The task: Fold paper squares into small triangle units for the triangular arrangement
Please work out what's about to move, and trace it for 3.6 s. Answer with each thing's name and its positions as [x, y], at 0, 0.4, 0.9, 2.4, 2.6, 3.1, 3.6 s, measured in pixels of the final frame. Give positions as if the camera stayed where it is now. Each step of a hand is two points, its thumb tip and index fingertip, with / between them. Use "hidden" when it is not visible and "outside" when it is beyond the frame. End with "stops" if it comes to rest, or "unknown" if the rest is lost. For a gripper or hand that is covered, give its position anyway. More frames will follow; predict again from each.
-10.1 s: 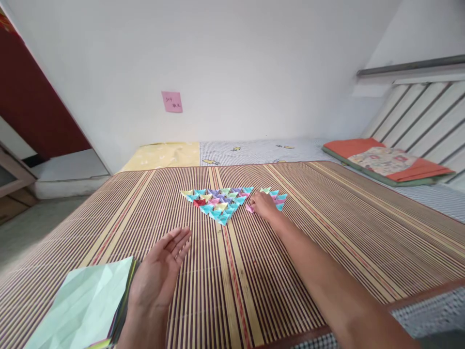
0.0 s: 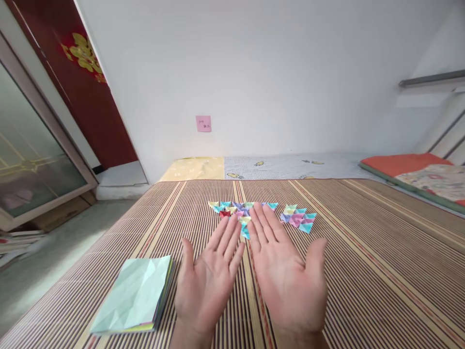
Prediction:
left hand: [188, 234]/[225, 215] [242, 262]/[241, 229] [239, 264]/[241, 232] [227, 261]/[235, 261] [217, 240]/[234, 252] [175, 237]/[218, 216] [170, 238]/[209, 214]
right hand: [322, 235]/[268, 207] [263, 229]/[226, 224] [254, 228]/[224, 227] [218, 248]/[211, 241] [240, 235]/[230, 236] [291, 226]/[240, 208] [290, 224]/[241, 212]

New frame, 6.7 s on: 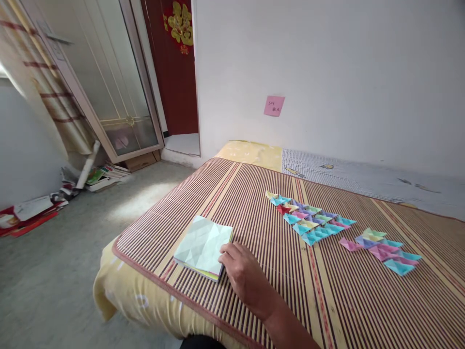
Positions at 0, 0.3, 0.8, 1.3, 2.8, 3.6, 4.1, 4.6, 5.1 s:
pale green paper square: [204, 244] [204, 243] [208, 239] [266, 242] [351, 249] [316, 237] [332, 242] [358, 259] [350, 256]
right hand: [225, 260]/[217, 264] [221, 259]/[220, 268] [223, 260]/[226, 267] [287, 236]/[289, 236] [393, 250]/[379, 245] [353, 246]/[336, 252] [361, 254]/[342, 246] [374, 252]/[360, 262] [363, 252]/[352, 266]

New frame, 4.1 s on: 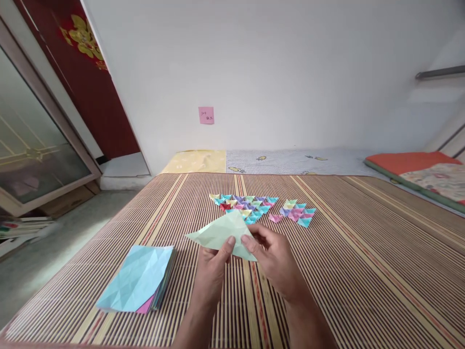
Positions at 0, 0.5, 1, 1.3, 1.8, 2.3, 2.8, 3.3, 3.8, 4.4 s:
pale green paper square: [225, 234] [242, 240] [234, 241] [235, 241] [236, 242] [235, 247] [241, 245] [232, 239] [235, 244] [236, 242]
left hand: [234, 236]/[233, 232] [239, 238]/[240, 230] [244, 240]/[238, 232] [242, 238]/[238, 231] [242, 239]/[237, 230] [227, 234]/[231, 232] [189, 228]/[202, 230] [239, 237]/[236, 230] [205, 228]/[210, 235] [238, 241]/[238, 233]
right hand: [241, 236]/[237, 233] [247, 232]/[248, 241] [242, 234]/[243, 246] [242, 235]/[242, 244] [242, 233]/[243, 245] [241, 234]/[245, 247] [246, 232]/[251, 244] [243, 232]/[245, 244] [244, 232]/[248, 246] [245, 231]/[247, 242]

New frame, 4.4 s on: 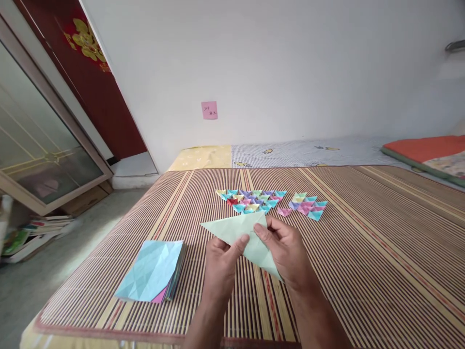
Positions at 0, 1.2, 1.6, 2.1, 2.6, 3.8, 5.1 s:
pale green paper square: [245, 236] [246, 238] [248, 240] [252, 243] [253, 242] [238, 234] [221, 231]
left hand: [247, 235]/[246, 227] [247, 232]/[242, 223] [247, 234]/[243, 226] [250, 234]/[245, 225] [249, 234]/[246, 229] [245, 231]/[236, 221] [221, 225]/[216, 215]
right hand: [253, 225]/[255, 236] [253, 226]/[255, 237] [254, 225]/[261, 238] [258, 223]/[262, 232] [260, 222]/[262, 230] [243, 238]/[243, 235] [258, 240]/[231, 225]

